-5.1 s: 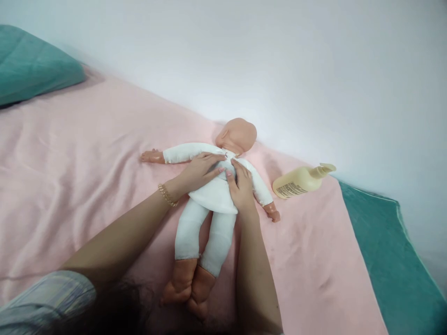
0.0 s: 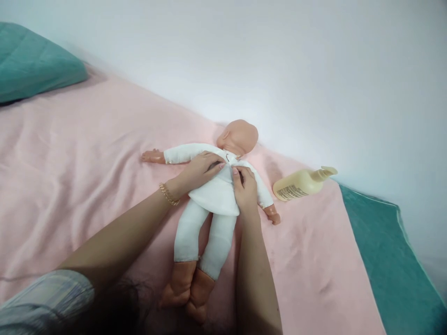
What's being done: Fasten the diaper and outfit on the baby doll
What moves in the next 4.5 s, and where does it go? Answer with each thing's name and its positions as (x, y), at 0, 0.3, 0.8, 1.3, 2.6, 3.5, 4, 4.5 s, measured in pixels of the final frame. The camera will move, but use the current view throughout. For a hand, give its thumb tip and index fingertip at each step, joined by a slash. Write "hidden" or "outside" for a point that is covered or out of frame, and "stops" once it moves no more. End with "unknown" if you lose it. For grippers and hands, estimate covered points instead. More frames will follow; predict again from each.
left hand: (225, 165)/(227, 165) (224, 165)/(228, 163) (224, 166)/(228, 163) (224, 166)/(227, 163) (230, 204)/(218, 211) (224, 189)/(215, 199) (222, 182)/(214, 190) (221, 175)/(216, 185)
right hand: (235, 169)/(230, 169) (236, 169)/(232, 165) (234, 169)/(230, 165) (232, 170)/(230, 164) (227, 205)/(224, 220) (225, 195)/(217, 202) (229, 191)/(220, 195) (233, 183)/(226, 189)

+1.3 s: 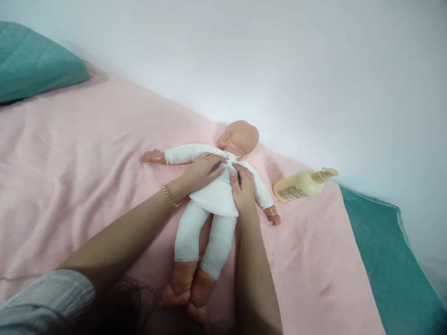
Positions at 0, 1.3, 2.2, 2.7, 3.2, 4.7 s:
left hand: (225, 167)/(228, 163) (231, 205)/(219, 212) (224, 189)/(215, 200) (223, 182)/(214, 191) (222, 175)/(217, 186) (225, 162)/(228, 165)
right hand: (233, 170)/(231, 164) (228, 206)/(224, 221) (226, 196)/(218, 203) (230, 191)/(221, 196) (234, 183)/(227, 189) (233, 170)/(230, 166)

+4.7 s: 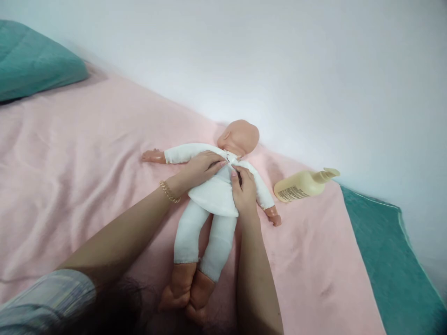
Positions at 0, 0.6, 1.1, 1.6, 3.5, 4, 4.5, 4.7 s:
left hand: (226, 162)/(228, 165) (225, 165)/(228, 164) (225, 166)/(229, 162) (225, 166)/(229, 161) (230, 191)/(211, 199) unknown
right hand: (234, 170)/(231, 166) (231, 171)/(230, 164) (230, 172)/(231, 162) (230, 172)/(231, 161) (227, 194)/(221, 204) (230, 189)/(222, 195) (234, 183)/(228, 189) (238, 178)/(233, 185)

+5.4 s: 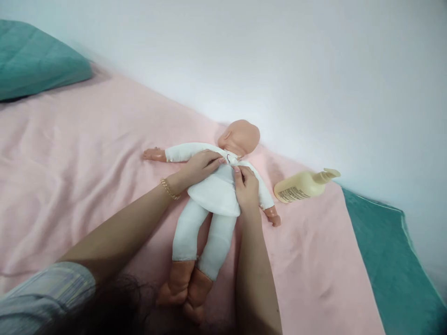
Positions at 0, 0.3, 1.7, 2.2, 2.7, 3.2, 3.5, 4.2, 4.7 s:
left hand: (224, 160)/(226, 166) (223, 161)/(228, 160) (223, 164)/(228, 162) (224, 167)/(229, 159) (222, 205)/(220, 208) (222, 205)/(220, 208) (224, 201)/(219, 201) (220, 187)/(221, 192) (223, 180)/(221, 185)
right hand: (237, 167)/(230, 168) (236, 168)/(232, 162) (232, 169)/(232, 160) (237, 172)/(239, 160) (230, 205)/(217, 210) (227, 202)/(221, 215) (233, 198)/(219, 201) (231, 192)/(222, 193) (236, 187)/(228, 190)

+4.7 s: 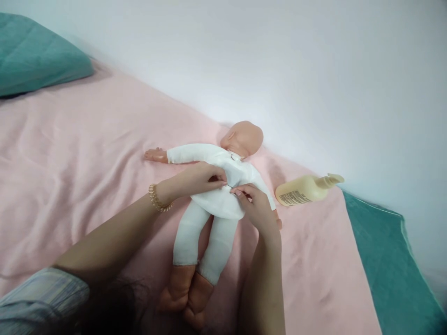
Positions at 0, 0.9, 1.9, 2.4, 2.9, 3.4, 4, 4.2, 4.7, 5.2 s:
left hand: (226, 183)/(223, 188) (229, 173)/(225, 179) (233, 168)/(232, 169) (231, 168)/(231, 166) (231, 168)/(233, 165) (230, 169)/(232, 165) (229, 170)/(232, 163) (229, 170)/(232, 163) (230, 171)/(234, 170) (225, 217)/(224, 216)
right hand: (238, 190)/(230, 193) (249, 178)/(243, 178) (237, 171)/(234, 171) (235, 171)/(233, 168) (235, 171)/(234, 165) (235, 172)/(233, 163) (235, 172)/(233, 163) (235, 172)/(232, 163) (250, 180)/(243, 174) (227, 211)/(218, 215)

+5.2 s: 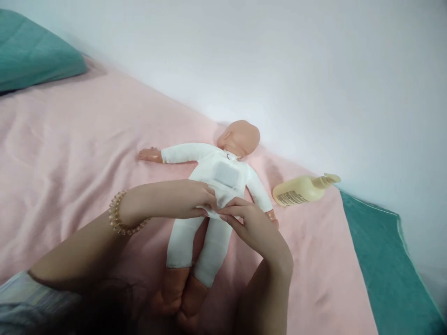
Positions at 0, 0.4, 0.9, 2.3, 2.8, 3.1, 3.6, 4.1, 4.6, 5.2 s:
left hand: (219, 218)/(219, 217) (212, 220)/(218, 213) (219, 199)/(215, 198) (224, 172)/(225, 177) (227, 175)/(227, 171) (226, 173)/(228, 166) (226, 170)/(227, 166) (225, 171)/(227, 166) (225, 171)/(227, 165) (222, 169)/(226, 156)
right hand: (223, 212)/(213, 216) (221, 208)/(213, 216) (222, 199)/(214, 204) (240, 177)/(236, 176) (232, 174)/(228, 171) (233, 174)/(231, 166) (231, 174)/(231, 164) (230, 174)/(231, 164) (229, 174)/(230, 163) (236, 179)/(237, 165)

